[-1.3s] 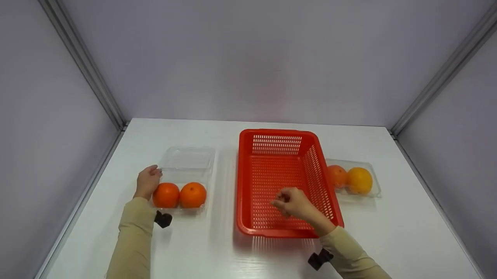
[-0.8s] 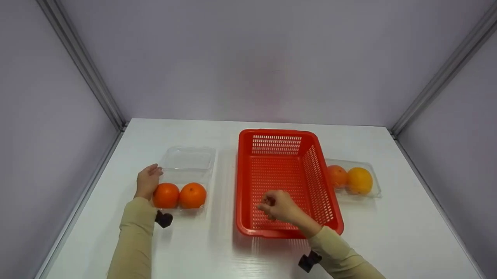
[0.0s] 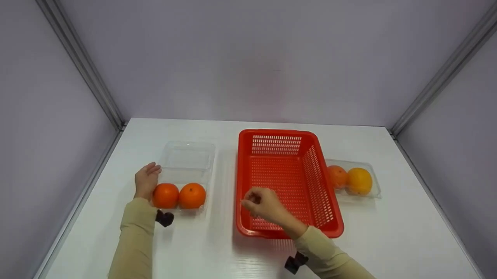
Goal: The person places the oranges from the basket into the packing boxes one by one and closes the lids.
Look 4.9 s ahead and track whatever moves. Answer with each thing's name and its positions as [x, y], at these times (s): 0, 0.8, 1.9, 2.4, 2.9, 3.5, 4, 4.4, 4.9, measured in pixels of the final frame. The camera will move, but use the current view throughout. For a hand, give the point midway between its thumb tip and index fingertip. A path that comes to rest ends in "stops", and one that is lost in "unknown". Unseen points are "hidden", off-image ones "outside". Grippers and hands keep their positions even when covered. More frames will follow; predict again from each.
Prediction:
left hand: [158, 166] [158, 166] [156, 166] [158, 164] [158, 162] [152, 161] [150, 159] [148, 161] [149, 167]
right hand: [243, 202] [211, 201] [207, 192] stops

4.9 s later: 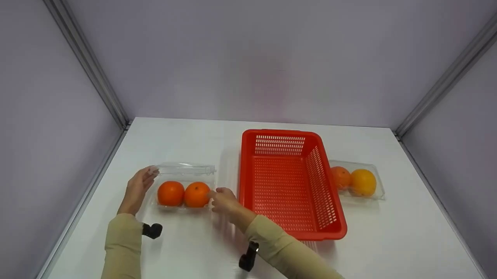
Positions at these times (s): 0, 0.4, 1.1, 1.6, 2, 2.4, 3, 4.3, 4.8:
left hand: [153, 166] [154, 169] [156, 170] [158, 175] [158, 178] [158, 185] [161, 192] [162, 197] [162, 196]
right hand: [213, 190] [217, 187] [213, 186] [215, 190] [212, 199] [209, 206] [211, 205] [211, 204] [213, 198]

